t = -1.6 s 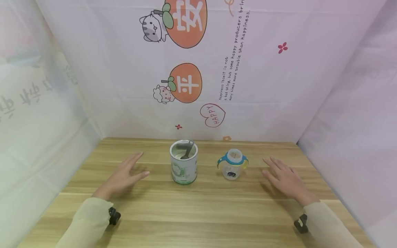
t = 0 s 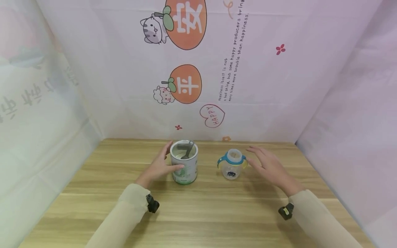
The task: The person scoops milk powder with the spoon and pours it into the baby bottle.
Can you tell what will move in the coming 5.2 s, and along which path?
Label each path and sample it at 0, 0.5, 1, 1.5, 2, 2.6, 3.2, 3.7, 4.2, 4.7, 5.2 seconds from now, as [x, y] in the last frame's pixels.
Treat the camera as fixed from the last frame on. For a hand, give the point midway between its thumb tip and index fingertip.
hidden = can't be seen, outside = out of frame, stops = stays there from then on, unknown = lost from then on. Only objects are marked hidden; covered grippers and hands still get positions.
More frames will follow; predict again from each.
right hand: [251, 154] [240, 151] [229, 149] [213, 145] [201, 143] [194, 144] [192, 149] [193, 144] [190, 147] [187, 152] [187, 153]

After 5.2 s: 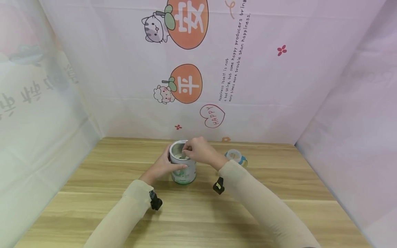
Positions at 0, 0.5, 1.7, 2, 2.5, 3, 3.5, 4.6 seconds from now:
metal measuring spoon: [184, 152] [184, 152] [188, 148] [189, 147] [189, 147] [191, 145] [197, 140] [225, 140]
right hand: [187, 153] [188, 149] [201, 141] [202, 140] [202, 140] [205, 138] [212, 134] [239, 134]

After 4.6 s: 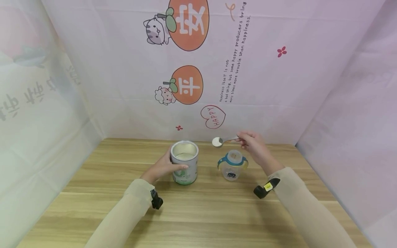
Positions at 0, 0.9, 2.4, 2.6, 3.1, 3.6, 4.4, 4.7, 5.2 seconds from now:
metal measuring spoon: [226, 141] [244, 146] [243, 150] [243, 151] [241, 154] stops
right hand: [240, 135] [258, 141] [257, 145] [256, 145] [252, 149] [249, 152] [247, 158] stops

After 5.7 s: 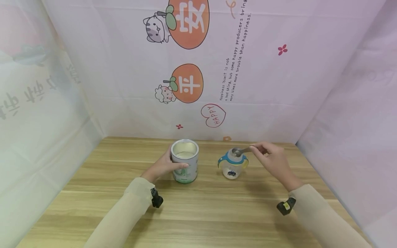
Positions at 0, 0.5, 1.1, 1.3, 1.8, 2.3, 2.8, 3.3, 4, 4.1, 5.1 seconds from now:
metal measuring spoon: [243, 151] [247, 147] [245, 146] [243, 146] [231, 143] [216, 142] [204, 141] [197, 142] [189, 148] [188, 149] [186, 152]
right hand: [255, 149] [263, 144] [260, 143] [259, 142] [247, 139] [231, 137] [219, 136] [211, 136] [198, 141] [196, 142] [189, 147]

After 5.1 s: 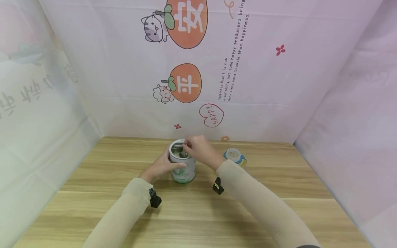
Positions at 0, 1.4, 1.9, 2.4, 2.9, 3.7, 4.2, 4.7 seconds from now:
metal measuring spoon: [185, 152] [180, 151] [184, 149] [187, 148] [190, 147] [190, 147] [191, 144] [194, 142]
right hand: [187, 147] [184, 148] [191, 143] [198, 142] [201, 141] [202, 140] [204, 137] [208, 134]

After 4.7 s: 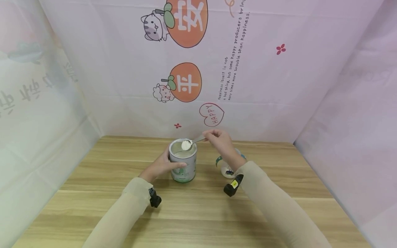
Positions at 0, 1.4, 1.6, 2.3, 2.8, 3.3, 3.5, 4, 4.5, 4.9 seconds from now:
metal measuring spoon: [194, 141] [219, 140] [224, 141] [240, 144] [242, 146] [242, 149] [242, 149] [239, 152] stops
right hand: [208, 134] [234, 135] [239, 136] [254, 139] [257, 141] [256, 143] [255, 143] [249, 147] [245, 153] [243, 156]

